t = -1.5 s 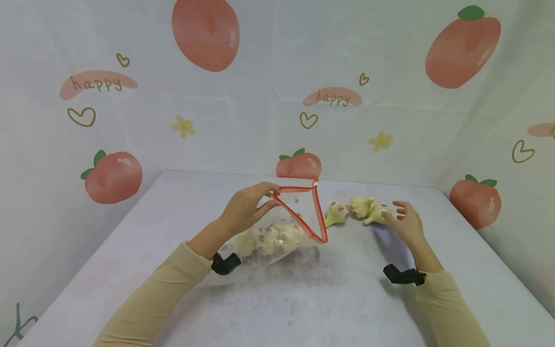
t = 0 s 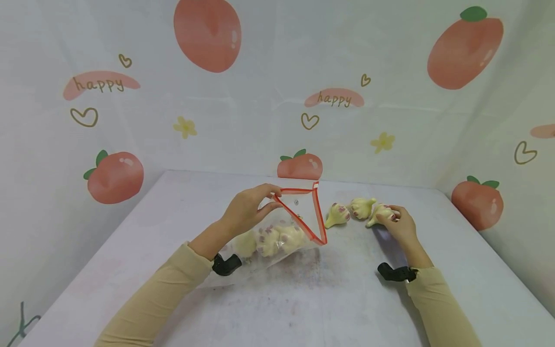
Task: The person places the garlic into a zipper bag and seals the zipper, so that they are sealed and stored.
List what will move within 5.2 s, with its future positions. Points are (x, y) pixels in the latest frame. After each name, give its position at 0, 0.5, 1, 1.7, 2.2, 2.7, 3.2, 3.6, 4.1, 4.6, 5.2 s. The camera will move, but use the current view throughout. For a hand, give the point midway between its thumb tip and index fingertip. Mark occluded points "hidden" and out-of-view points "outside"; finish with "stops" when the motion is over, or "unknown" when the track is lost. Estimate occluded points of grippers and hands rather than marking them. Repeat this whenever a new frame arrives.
clear zipper bag with red seal: (273, 235) (273, 233) (273, 230) (272, 216) (273, 220) (272, 227) (274, 231) (274, 232) stops
garlic bulb: (385, 215) (389, 213) (392, 211) (391, 210) (390, 209) (385, 206) (380, 202) (375, 201) (368, 200) (361, 201) (348, 205)
left hand: (278, 202) (277, 201) (276, 195) (269, 180) (270, 180) (275, 187) (279, 192) (280, 194) (282, 197) stops
right hand: (384, 212) (392, 211) (394, 208) (394, 207) (392, 205) (388, 202) (381, 198) (376, 197) (369, 198) (362, 201) (347, 204)

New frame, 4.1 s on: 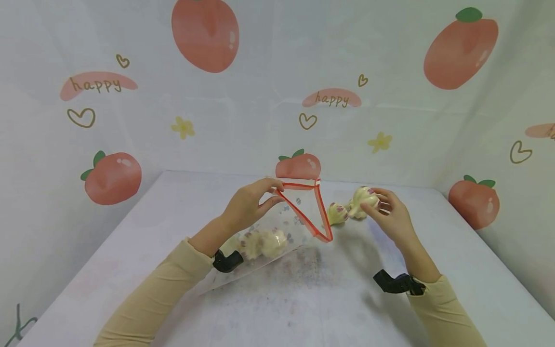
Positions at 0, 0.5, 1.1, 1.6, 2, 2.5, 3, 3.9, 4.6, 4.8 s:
garlic bulb: (366, 200) (359, 201) (346, 204) (335, 209) (326, 213) (318, 217) (314, 221) (298, 236) stops
right hand: (367, 198) (360, 200) (345, 203) (332, 209) (324, 213) (315, 218) (312, 220) (317, 220) (334, 214) (338, 211)

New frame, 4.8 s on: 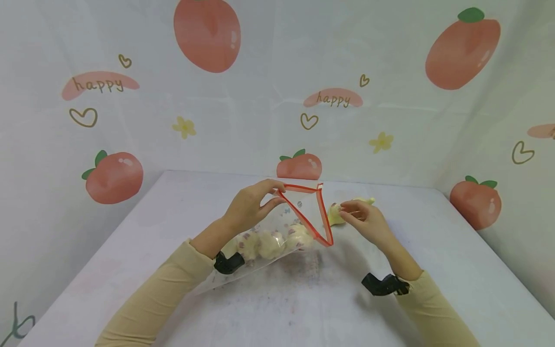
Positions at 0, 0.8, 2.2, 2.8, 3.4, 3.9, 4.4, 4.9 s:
garlic bulb: (336, 214) (336, 214) (338, 213) (338, 213) (338, 213) (341, 211) (344, 209) (345, 205)
right hand: (340, 211) (345, 212) (337, 211) (336, 211) (337, 211) (342, 208) (345, 205) (346, 202)

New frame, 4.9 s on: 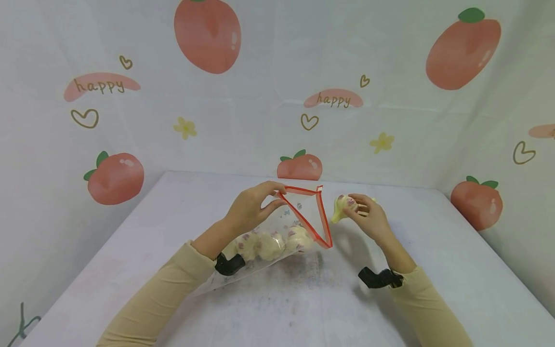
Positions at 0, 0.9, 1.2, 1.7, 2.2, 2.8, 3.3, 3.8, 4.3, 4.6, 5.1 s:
clear zipper bag with red seal: (274, 238) (274, 235) (274, 234) (274, 234) (274, 235) (274, 235) (274, 234) (275, 233) (276, 232) (276, 232) (278, 225)
garlic bulb: (345, 205) (344, 200) (343, 199) (330, 203) (320, 207) (310, 210) (304, 211) (301, 212) (291, 214) (291, 214) (286, 210)
left hand: (283, 200) (282, 196) (281, 195) (283, 196) (283, 197) (283, 197) (284, 196) (286, 194) (286, 193) (285, 192) (282, 185)
right hand: (346, 203) (346, 198) (344, 197) (331, 202) (321, 206) (309, 208) (306, 209) (306, 209) (303, 211) (305, 214) (330, 206)

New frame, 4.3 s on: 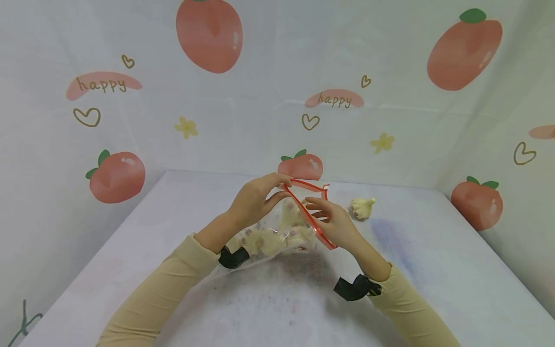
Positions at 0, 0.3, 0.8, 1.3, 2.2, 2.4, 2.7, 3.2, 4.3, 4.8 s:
garlic bulb: (300, 239) (300, 239) (302, 230) (302, 226) (304, 231) stops
left hand: (287, 193) (286, 191) (283, 185) (282, 182) (284, 191) stops
right hand: (304, 210) (306, 213) (331, 205) (346, 203) (370, 201) (370, 202) (368, 204) (363, 204) (363, 203) (365, 200)

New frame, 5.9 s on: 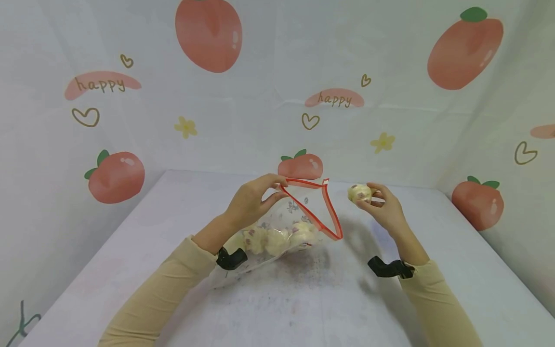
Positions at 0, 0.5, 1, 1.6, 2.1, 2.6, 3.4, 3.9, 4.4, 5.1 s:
garlic bulb: (360, 194) (357, 192) (353, 193) (351, 194) (345, 197) (333, 200) (319, 205) (314, 207) (308, 207) (301, 209)
right hand: (362, 193) (360, 191) (356, 192) (355, 194) (348, 197) (336, 202) (319, 207) (316, 208) (310, 208) (307, 208)

